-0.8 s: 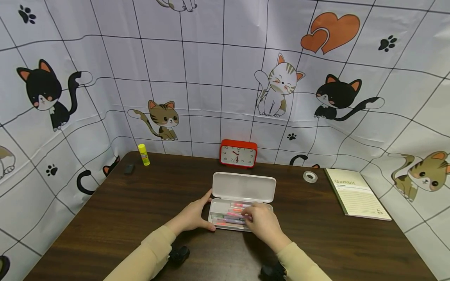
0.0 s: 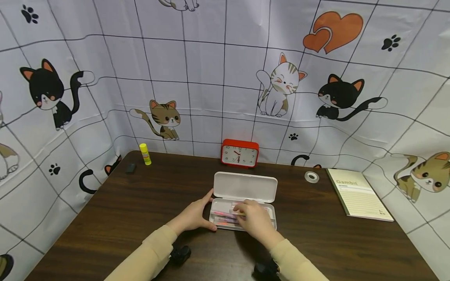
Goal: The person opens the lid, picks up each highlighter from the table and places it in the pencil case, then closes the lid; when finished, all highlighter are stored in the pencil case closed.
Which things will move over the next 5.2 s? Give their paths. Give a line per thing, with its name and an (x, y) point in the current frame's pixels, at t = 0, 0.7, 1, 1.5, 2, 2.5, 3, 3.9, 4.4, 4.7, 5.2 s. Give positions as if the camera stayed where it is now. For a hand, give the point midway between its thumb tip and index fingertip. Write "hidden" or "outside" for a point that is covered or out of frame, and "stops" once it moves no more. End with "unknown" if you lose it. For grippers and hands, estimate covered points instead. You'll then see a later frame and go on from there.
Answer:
white hinged pencil case: (244, 203) (244, 203) (244, 203) (244, 203) (244, 203) (244, 203) (244, 203) (245, 205) (245, 211) stops
right hand: (233, 214) (238, 217) (241, 215) (258, 206) (269, 203) (270, 202) (270, 202) (274, 196) (279, 196) (275, 197) (272, 203)

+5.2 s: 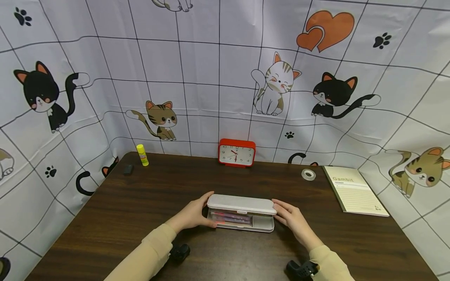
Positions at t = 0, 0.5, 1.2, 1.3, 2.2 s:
right hand: (269, 202) (268, 209) (267, 212) unknown

